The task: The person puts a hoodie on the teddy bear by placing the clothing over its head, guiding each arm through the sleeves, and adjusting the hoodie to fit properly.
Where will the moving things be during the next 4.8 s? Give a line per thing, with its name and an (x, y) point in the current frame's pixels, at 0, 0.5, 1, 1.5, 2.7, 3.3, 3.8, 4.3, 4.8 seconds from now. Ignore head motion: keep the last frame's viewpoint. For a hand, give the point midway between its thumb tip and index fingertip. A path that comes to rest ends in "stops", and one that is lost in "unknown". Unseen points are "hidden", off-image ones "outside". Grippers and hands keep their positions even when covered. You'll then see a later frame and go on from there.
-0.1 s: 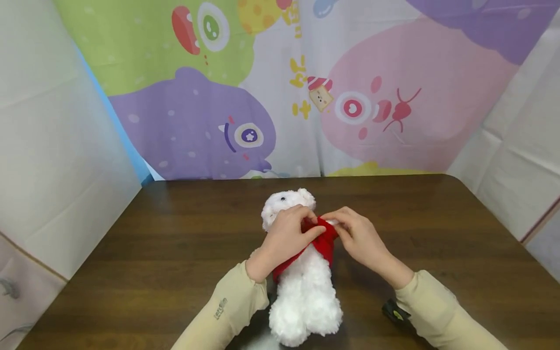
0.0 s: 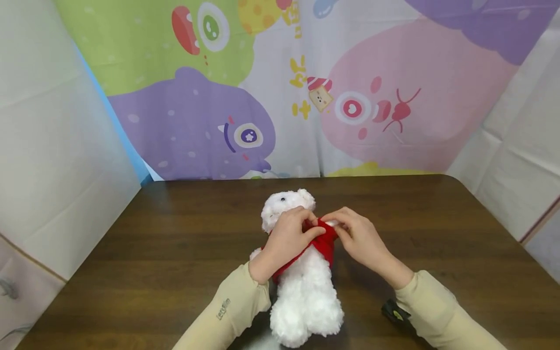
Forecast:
white teddy bear: (303, 265) (303, 266) (306, 268) (303, 268) (318, 262) (312, 259) (315, 239) (316, 242) (313, 237)
red teddy hoodie: (321, 242) (321, 244) (322, 248) (319, 246) (317, 240) (309, 238) (312, 220) stops
left hand: (316, 226) (313, 231) (328, 226) (317, 227) (306, 237) (292, 241) (291, 235) stops
right hand: (324, 221) (328, 220) (324, 225) (330, 218) (351, 224) (329, 238) (330, 230) (334, 238) (332, 235)

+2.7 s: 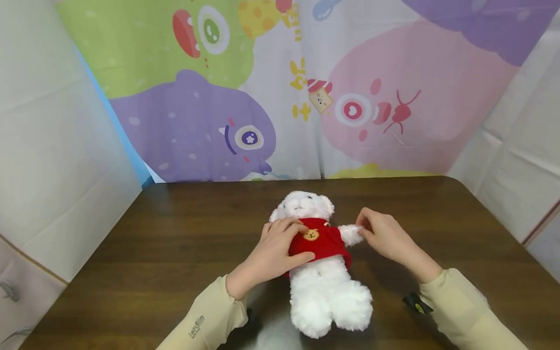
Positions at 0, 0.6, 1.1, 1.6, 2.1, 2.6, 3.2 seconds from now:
white teddy bear: (318, 264) (312, 261) (315, 241) (317, 244) (314, 239) (317, 246) hidden
red teddy hoodie: (318, 242) (310, 240) (313, 222) (315, 224) (314, 222) (316, 228) hidden
left hand: (306, 239) (293, 243) (291, 237) (287, 241) stops
right hand: (351, 226) (329, 240) (330, 232) (335, 240) stops

